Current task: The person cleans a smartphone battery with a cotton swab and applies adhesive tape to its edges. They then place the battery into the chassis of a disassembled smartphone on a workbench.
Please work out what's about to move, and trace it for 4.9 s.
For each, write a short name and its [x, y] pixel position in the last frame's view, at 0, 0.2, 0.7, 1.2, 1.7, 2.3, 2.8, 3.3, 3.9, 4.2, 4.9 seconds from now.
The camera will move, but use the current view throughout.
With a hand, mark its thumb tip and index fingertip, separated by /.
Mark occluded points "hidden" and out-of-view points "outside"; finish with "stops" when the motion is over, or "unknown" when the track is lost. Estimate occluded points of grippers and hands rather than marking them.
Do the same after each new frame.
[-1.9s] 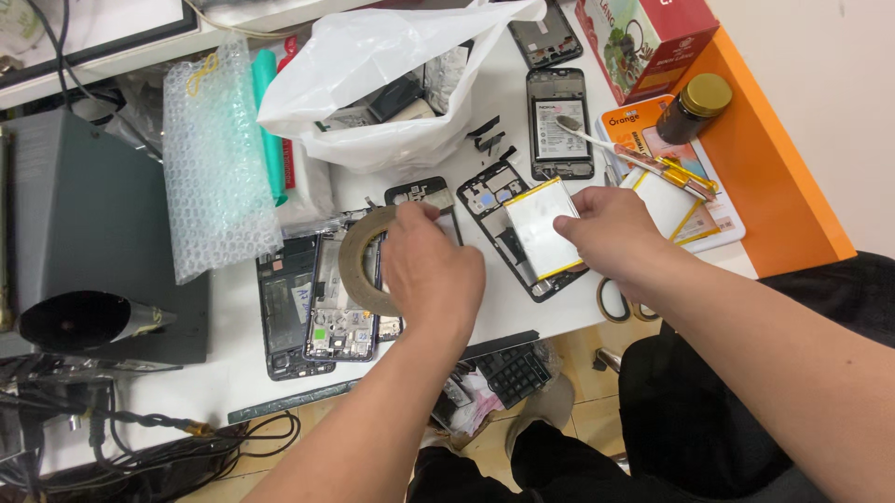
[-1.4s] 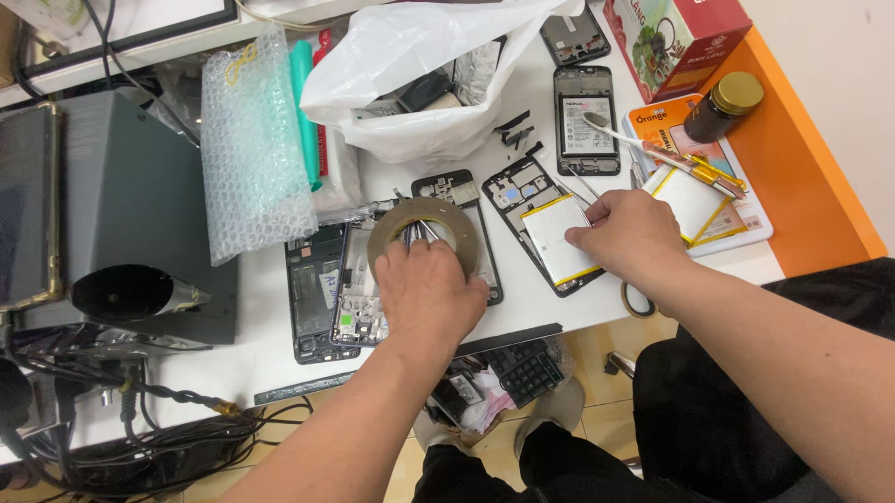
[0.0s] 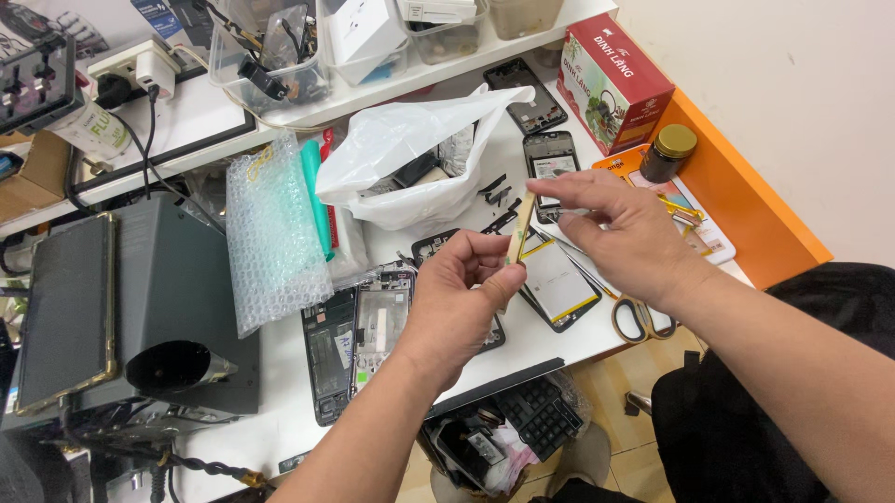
brown adhesive tape roll: [520, 231] [516, 226] [528, 230] [506, 216] [560, 245] [531, 212] [513, 227] [493, 228] [487, 236] [487, 244] [503, 252]
left hand: [523, 275]/[517, 253] [518, 270]/[511, 250] [503, 259]/[506, 238] [471, 217]/[473, 212] [512, 175]/[548, 218] [562, 247]/[527, 215] [563, 257]/[541, 236] [548, 263]/[521, 245] [547, 282]/[520, 262] [548, 292]/[521, 272] [566, 287]/[532, 266]
right hand: [562, 225]/[531, 191] [551, 239]/[507, 225] [578, 223]/[555, 174] [571, 220]/[541, 238] [572, 243]/[546, 229] [553, 253]/[534, 248] [562, 227]/[546, 206] [551, 244]/[542, 207] [551, 229]/[542, 226] [554, 232]/[555, 249] [564, 237]/[563, 247]

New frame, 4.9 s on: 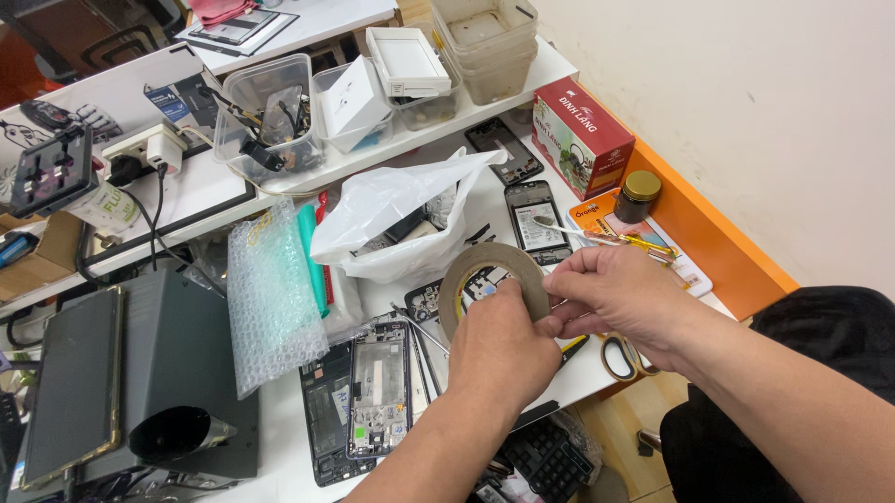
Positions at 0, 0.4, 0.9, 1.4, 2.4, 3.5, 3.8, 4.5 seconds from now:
silver phone battery with yellow edges: [571, 344] [571, 344] [571, 344] [571, 344] [554, 318] [542, 315] stops
brown adhesive tape roll: [492, 296] [505, 297] [575, 382] [645, 379] [664, 359] hidden hidden hidden
left hand: [553, 328]/[521, 309] [567, 315]/[531, 300] [574, 305]/[559, 312] [600, 318]/[602, 332] [542, 347]/[510, 285] [543, 309]/[546, 302] stops
right hand: [548, 279]/[549, 288] [555, 281]/[558, 283] [580, 298]/[572, 285] [617, 318]/[581, 324] [608, 294]/[607, 325] [560, 294]/[571, 313] [556, 291]/[575, 315] [559, 295]/[566, 307]

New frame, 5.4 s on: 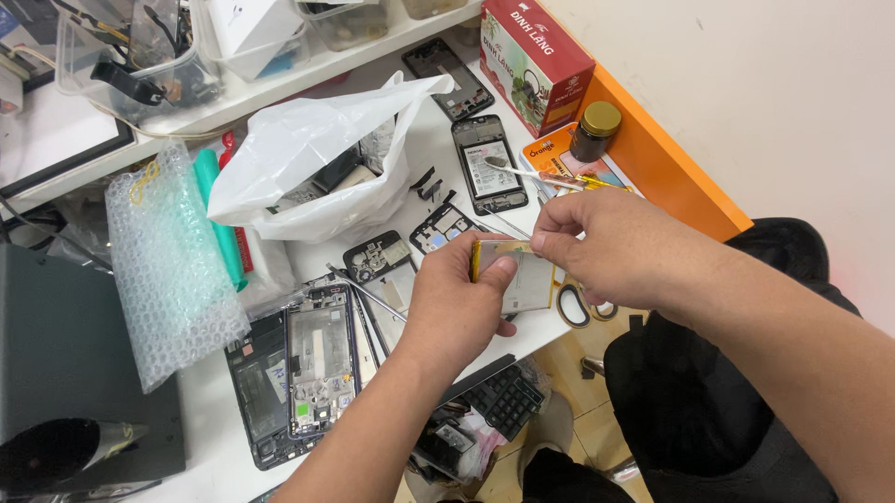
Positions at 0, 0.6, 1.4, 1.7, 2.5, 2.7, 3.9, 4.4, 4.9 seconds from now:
silver phone battery with yellow edges: [517, 275] [514, 270] [517, 274] [520, 276] [488, 276] [462, 282] [396, 331] [412, 322] [432, 339]
left hand: [513, 257]/[518, 250] [502, 249]/[510, 239] [512, 252]/[517, 248] [516, 246]/[519, 250] [481, 243]/[486, 255] [452, 250]/[457, 257] [380, 301]/[378, 300] [395, 294]/[398, 275] [429, 296]/[427, 294]
right hand: [524, 242]/[538, 260] [525, 233]/[529, 256] [526, 235]/[537, 252] [524, 238]/[540, 256] [498, 237]/[517, 245] [466, 242]/[484, 244] [413, 292]/[441, 279] [411, 277]/[458, 279] [431, 294]/[467, 292]

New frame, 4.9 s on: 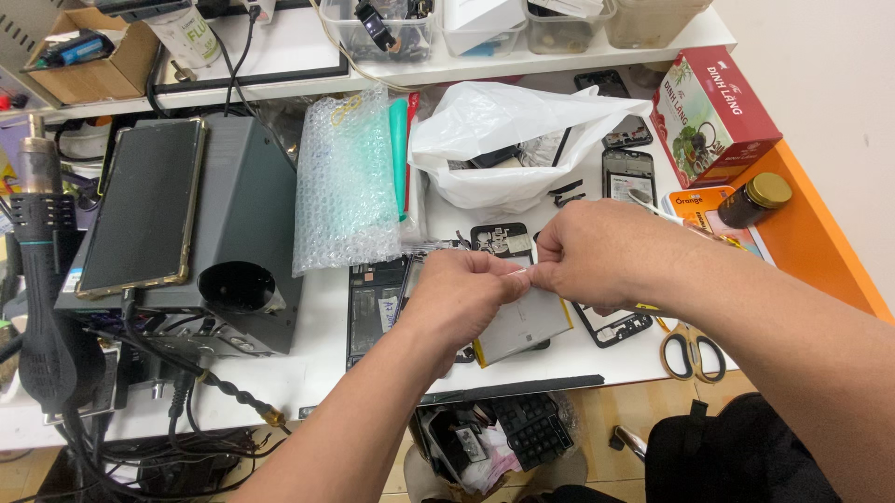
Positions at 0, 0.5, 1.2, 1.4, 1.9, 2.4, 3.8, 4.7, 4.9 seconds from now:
silver phone battery with yellow edges: [520, 319] [527, 310] [528, 306] [526, 310] [534, 329] [560, 322] [575, 316] [567, 309] [567, 310]
brown adhesive tape roll: [636, 303] [600, 270] [590, 274] [597, 275] [600, 262] [631, 208] [603, 283] [593, 279] [593, 277]
scissors with tan handles: [688, 344] [688, 344] [688, 344] [688, 344] [688, 344] [688, 344] [667, 359] [761, 402] [791, 422]
left hand: [528, 282]/[521, 282] [546, 272]/[526, 280] [522, 271]/[507, 269] [544, 261]/[509, 269] [549, 289]/[531, 279] [564, 295]/[579, 238] [578, 285]/[577, 264] stops
right hand: [533, 280]/[565, 292] [568, 280]/[553, 267] [612, 277]/[556, 236] [614, 281]/[558, 244] [609, 266]/[583, 259] [608, 255]/[589, 257] [659, 377]/[698, 373] [782, 427]/[807, 452] [824, 453]/[839, 467]

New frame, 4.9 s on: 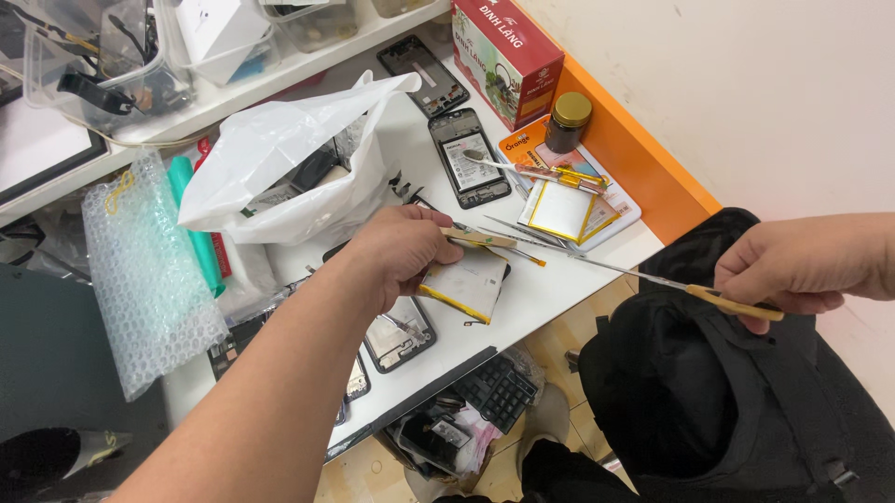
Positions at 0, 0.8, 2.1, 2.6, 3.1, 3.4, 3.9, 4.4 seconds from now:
silver phone battery with yellow edges: [466, 279] [474, 285] [471, 268] [439, 285] [430, 297] [461, 284] [487, 294] [453, 262]
brown adhesive tape roll: [477, 238] [475, 227] [462, 217] [423, 232] [428, 237] [450, 224] [465, 221] [567, 213]
scissors with tan handles: [696, 292] [584, 277] [590, 272] [563, 264] [524, 251] [517, 280] stops
left hand: [460, 251]/[455, 228] [458, 272]/[462, 214] [451, 260]/[441, 206] [417, 282]/[411, 229] [408, 268]/[408, 241] [437, 277]/[436, 216] [455, 288]/[467, 222] [430, 271]/[431, 242]
right hand: [732, 306]/[747, 313] [582, 320]/[629, 300] [594, 317]/[640, 300] [569, 290]/[598, 267] [561, 282]/[572, 263] [516, 217]/[475, 181] [457, 242]/[453, 217] [531, 170]/[536, 166]

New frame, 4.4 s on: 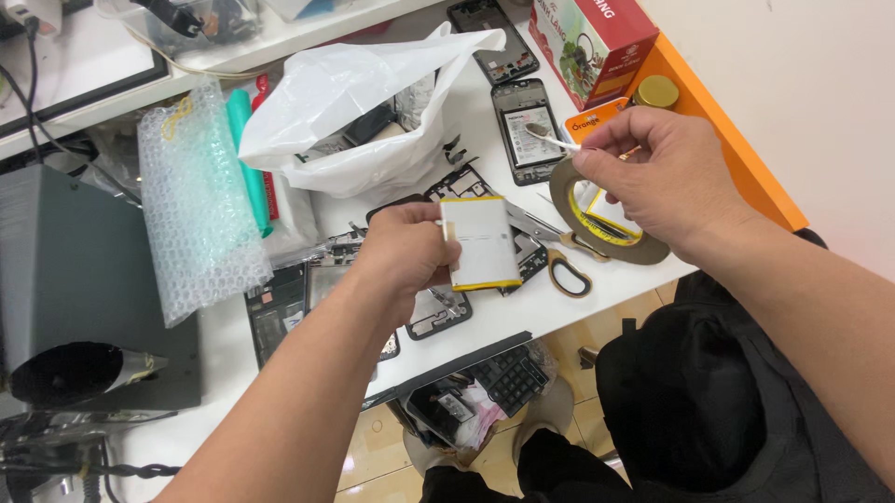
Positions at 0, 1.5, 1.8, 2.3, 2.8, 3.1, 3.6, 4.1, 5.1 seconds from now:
silver phone battery with yellow edges: [480, 243] [464, 250] [466, 255] [465, 258] [464, 230] [467, 234] [459, 230] stops
brown adhesive tape roll: [610, 210] [574, 253] [597, 267] [607, 271] [620, 280] [615, 264] [588, 268] [582, 274] [580, 277]
left hand: [455, 249]/[458, 219] [477, 183]/[471, 191] [468, 266]/[420, 214] [470, 272]/[411, 221] [461, 226]/[464, 213] [466, 227]/[475, 208] [462, 223]/[473, 213] stops
right hand: [580, 159]/[585, 155] [537, 192]/[529, 210] [546, 202]/[540, 223] [549, 210]/[545, 234] [538, 211]/[540, 243] [499, 220]/[514, 239] [486, 213]/[491, 226] [482, 212]/[486, 237] [475, 208]/[484, 235]

